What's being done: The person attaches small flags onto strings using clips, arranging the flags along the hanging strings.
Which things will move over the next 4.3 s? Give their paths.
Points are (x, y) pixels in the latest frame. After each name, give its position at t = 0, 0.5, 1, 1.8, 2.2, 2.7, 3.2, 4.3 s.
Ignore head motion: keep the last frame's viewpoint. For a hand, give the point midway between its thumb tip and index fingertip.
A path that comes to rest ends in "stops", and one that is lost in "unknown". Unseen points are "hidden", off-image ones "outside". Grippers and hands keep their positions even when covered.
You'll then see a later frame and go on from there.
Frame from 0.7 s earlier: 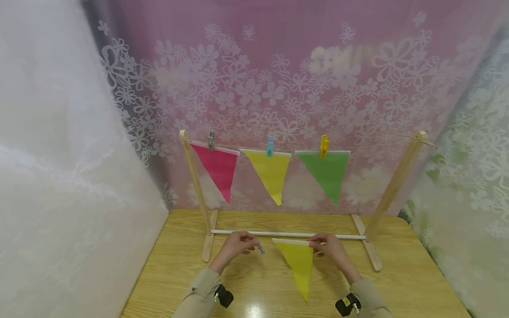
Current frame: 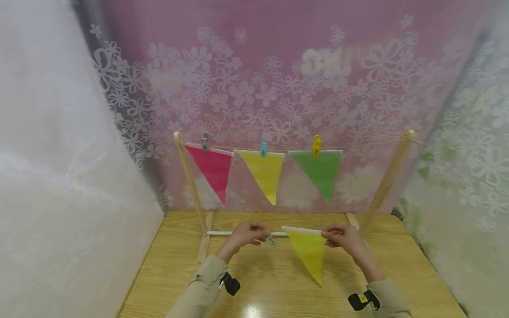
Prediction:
yellow triangular flag: (309, 249) (324, 235) (341, 230) (360, 212) (369, 206) (372, 190) (377, 180) (374, 175)
small grey clip: (271, 239) (285, 228) (298, 217) (324, 195) (343, 181) (362, 155) (364, 137) (370, 137)
left hand: (274, 229) (288, 218) (302, 207) (329, 184) (349, 170) (369, 145) (371, 127) (377, 132)
right hand: (327, 232) (348, 221) (367, 213) (390, 200) (398, 192) (402, 174) (404, 161) (399, 153)

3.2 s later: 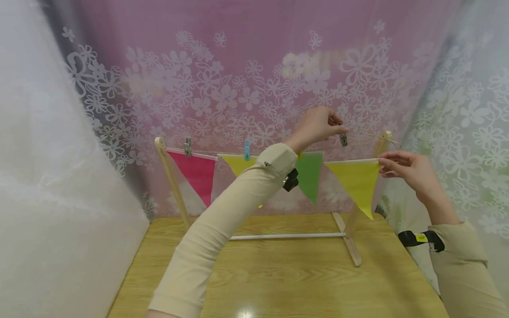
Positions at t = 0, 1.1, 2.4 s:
yellow triangular flag: (358, 180) (355, 175) (352, 171)
left hand: (350, 129) (356, 134) (357, 142)
right hand: (382, 161) (378, 153) (375, 148)

